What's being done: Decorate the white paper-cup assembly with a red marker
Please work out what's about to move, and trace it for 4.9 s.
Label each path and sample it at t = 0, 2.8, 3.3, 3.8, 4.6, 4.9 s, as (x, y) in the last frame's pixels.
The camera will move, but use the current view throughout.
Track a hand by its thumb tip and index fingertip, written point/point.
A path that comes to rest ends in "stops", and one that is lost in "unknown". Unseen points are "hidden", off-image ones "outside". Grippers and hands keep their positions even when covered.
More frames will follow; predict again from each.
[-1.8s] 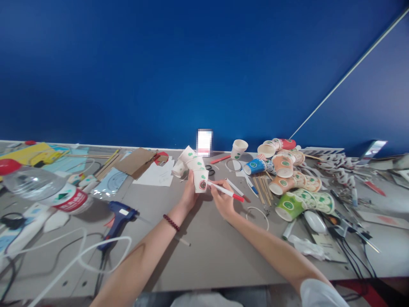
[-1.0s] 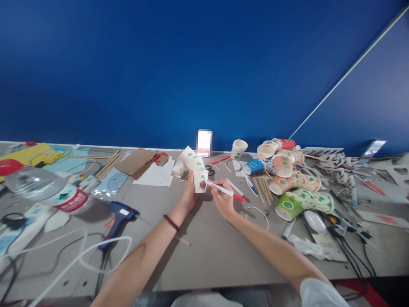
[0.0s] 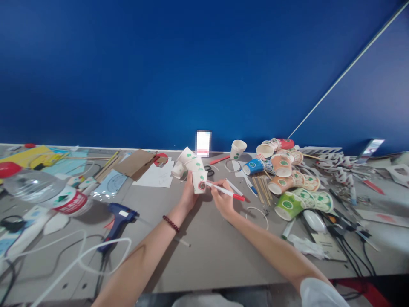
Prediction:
white marker with red cap: (226, 191) hidden hidden (299, 246) (222, 176) (224, 179)

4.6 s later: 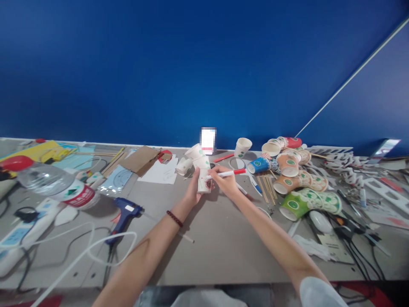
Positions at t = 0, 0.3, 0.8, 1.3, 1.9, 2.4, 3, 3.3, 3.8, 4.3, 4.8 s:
right hand: (207, 170)/(210, 178) (211, 174)/(215, 180) (211, 176)/(215, 183) (210, 177)/(213, 183) (209, 178)/(214, 184) (209, 177)/(214, 184) (219, 168)/(217, 172) (212, 174)/(213, 174) (210, 177)/(213, 179) stops

